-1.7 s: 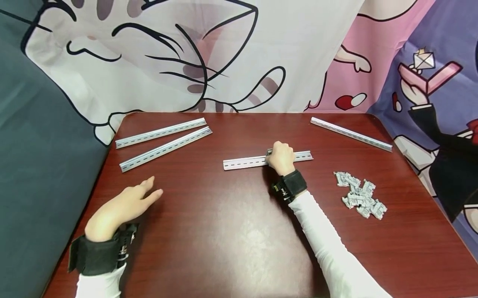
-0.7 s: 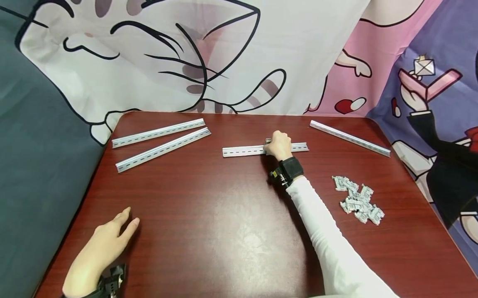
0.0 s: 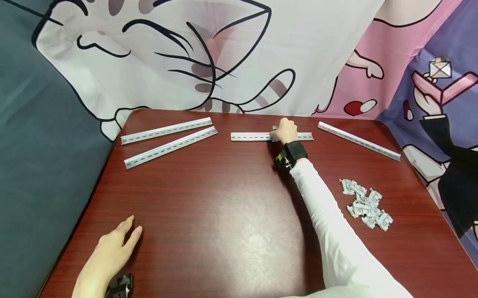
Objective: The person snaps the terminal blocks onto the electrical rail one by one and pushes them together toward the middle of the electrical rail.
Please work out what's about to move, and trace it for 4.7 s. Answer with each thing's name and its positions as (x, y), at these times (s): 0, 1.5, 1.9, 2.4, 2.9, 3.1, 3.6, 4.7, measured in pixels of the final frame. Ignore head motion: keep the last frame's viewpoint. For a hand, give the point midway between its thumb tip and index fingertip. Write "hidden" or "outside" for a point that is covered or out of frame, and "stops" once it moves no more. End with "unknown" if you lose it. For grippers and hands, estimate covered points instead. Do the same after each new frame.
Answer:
metal rail with grouped terminal blocks: (272, 137) (272, 123) (273, 122) stops
left hand: (133, 220) (138, 224) (137, 224) (135, 225) (138, 218) (142, 207) (161, 160) (176, 153)
right hand: (270, 133) (270, 118) (270, 117) (271, 116) (272, 119) (279, 130) (302, 141) (352, 137)

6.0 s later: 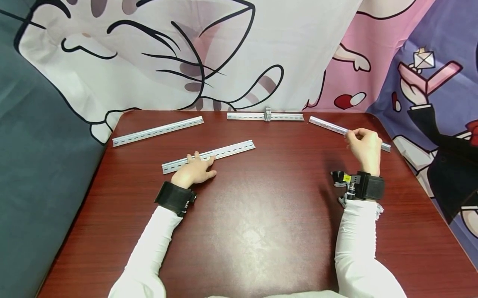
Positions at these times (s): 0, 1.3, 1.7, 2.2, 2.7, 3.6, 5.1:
slotted metal rail: (209, 156) (245, 164) (261, 166) stops
gray terminal block: hidden hidden hidden hidden hidden (339, 172) (221, 168)
left hand: (209, 164) (243, 174) (252, 174) (260, 176) (235, 176) (215, 182) (210, 182)
right hand: (343, 133) (333, 138) (342, 141) (344, 163) (339, 173) (335, 170) (216, 168)

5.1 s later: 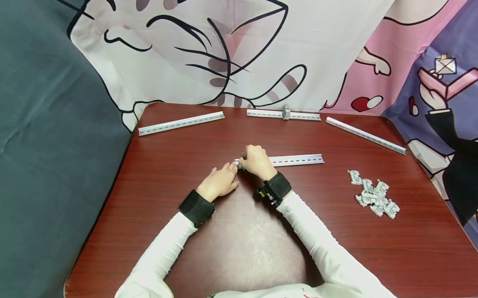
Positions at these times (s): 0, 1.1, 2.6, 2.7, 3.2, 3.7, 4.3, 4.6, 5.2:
gray terminal block: (355, 176) (355, 176) (355, 174) (354, 174) (347, 170) (317, 165) (270, 162) (257, 160) (252, 161)
right hand: (239, 161) (237, 162) (352, 175) (351, 175) (342, 171) (316, 165) (266, 162) (253, 160) (249, 163)

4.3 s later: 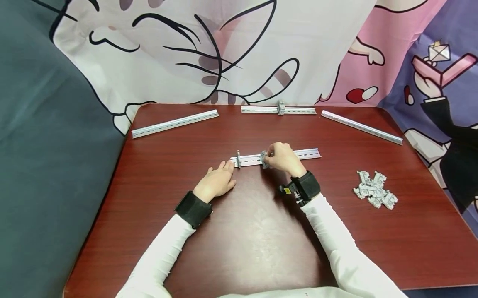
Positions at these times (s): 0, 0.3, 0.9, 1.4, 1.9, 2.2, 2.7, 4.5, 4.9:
gray terminal block: (265, 159) (252, 157) stops
gray terminal block: hidden hidden hidden hidden hidden hidden hidden (354, 166) (326, 156)
right hand: (261, 159) (248, 157) (244, 161) (243, 164) (243, 161) (242, 163) (279, 153) (350, 167) (325, 154)

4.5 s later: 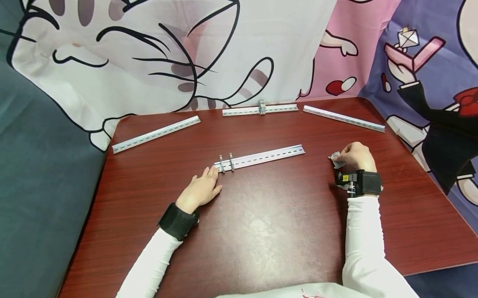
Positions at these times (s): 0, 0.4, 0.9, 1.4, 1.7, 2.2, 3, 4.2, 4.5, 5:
gray terminal block: (336, 160) (308, 152) (291, 148) (289, 149) (288, 150) (288, 149) (285, 150) (266, 155) stops
right hand: (332, 161) (306, 150) (290, 145) (286, 146) (286, 148) (287, 148) (282, 149) (263, 154) (261, 155) (258, 156)

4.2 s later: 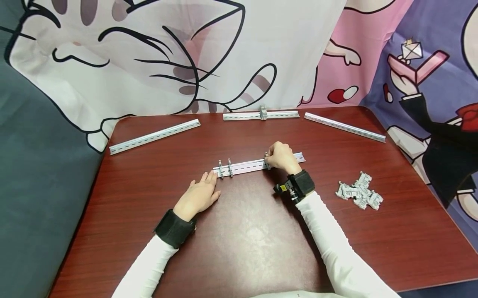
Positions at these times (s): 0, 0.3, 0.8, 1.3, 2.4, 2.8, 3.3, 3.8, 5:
gray terminal block: (230, 168) (230, 168) (230, 168) (230, 167) (240, 164) (249, 163) (256, 161) stops
right hand: (264, 160) (261, 161) (258, 162) (227, 167) (237, 169) (246, 167) (253, 166) (256, 165) (252, 164)

